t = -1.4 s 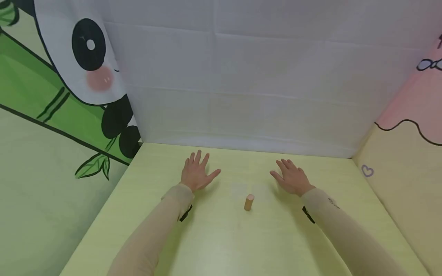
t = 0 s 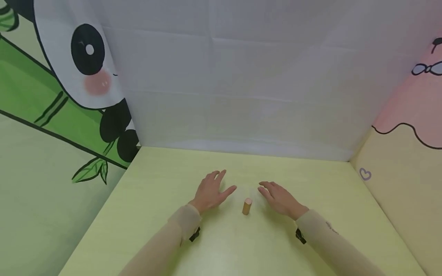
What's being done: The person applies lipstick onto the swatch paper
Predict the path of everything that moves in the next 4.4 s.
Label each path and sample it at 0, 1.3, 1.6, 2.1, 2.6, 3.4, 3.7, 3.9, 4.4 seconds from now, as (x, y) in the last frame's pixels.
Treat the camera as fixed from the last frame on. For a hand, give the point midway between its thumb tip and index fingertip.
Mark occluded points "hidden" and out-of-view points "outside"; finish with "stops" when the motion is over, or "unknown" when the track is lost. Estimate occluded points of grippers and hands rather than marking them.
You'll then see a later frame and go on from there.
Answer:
rose-gold lipstick tube: (246, 211) (247, 210) (247, 209) (249, 208) (249, 208) (254, 207) stops
left hand: (225, 179) (245, 200) (247, 202) (245, 204) (244, 205) stops
right hand: (253, 186) (240, 210) (240, 210) (241, 209) (239, 209) (241, 208) stops

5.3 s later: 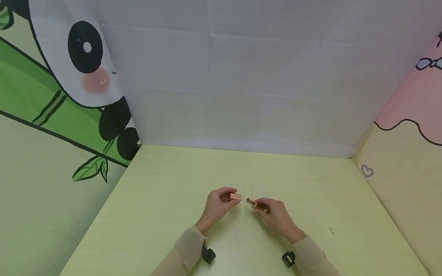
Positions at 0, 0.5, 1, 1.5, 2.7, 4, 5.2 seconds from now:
rose-gold lipstick cap: (235, 196) (234, 201) (234, 203) (234, 204) (232, 208) hidden hidden
left hand: (233, 196) (232, 200) (232, 203) (231, 204) (229, 206) (241, 203) (240, 203)

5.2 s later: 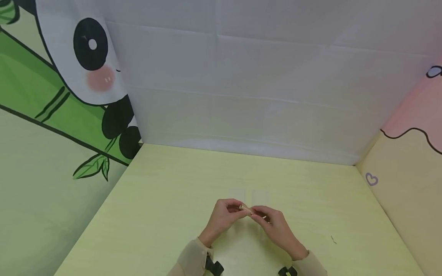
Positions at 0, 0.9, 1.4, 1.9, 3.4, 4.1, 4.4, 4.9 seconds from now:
rose-gold lipstick tube: (251, 212) (251, 212) (251, 211) (250, 210) (251, 212) (255, 205) (258, 200) (270, 194)
left hand: (242, 209) (241, 208) (240, 209) (240, 208) (242, 210) (247, 205) (246, 203) (245, 197)
right hand: (243, 212) (245, 214) (246, 212) (246, 211) (248, 211) (252, 203) (255, 200) (265, 193)

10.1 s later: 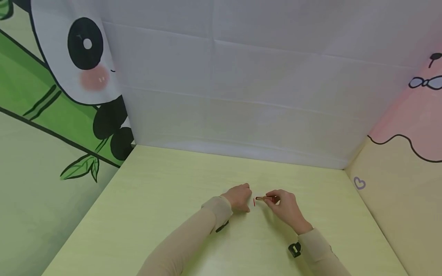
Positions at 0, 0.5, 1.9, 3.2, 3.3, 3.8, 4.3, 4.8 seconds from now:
rose-gold lipstick tube: (267, 198) (265, 197) (251, 194) (243, 195) stops
left hand: (242, 204) (240, 197) (221, 197) (221, 198) (221, 198) (222, 199) (222, 200) (220, 202)
right hand: (259, 198) (256, 196) (243, 193) (234, 195) (234, 195) (232, 194) (233, 194) (232, 198)

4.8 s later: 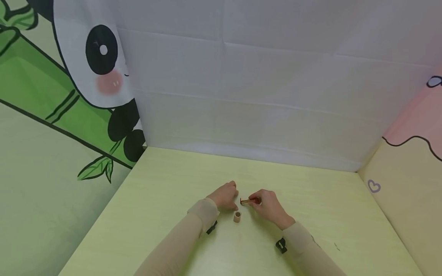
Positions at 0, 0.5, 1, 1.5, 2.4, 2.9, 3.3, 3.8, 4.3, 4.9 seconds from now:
rose-gold lipstick tube: (251, 201) (250, 203) (253, 199) (258, 198) (255, 192) (253, 193) (254, 194) (252, 196) (251, 202) (250, 203)
left hand: (230, 205) (229, 205) (230, 205) (230, 204) (238, 195) (243, 196) (244, 194) (245, 195) (243, 198) (242, 200)
right hand: (242, 201) (242, 203) (247, 198) (251, 197) (250, 192) (249, 193) (248, 193) (247, 196) (245, 200) (244, 202)

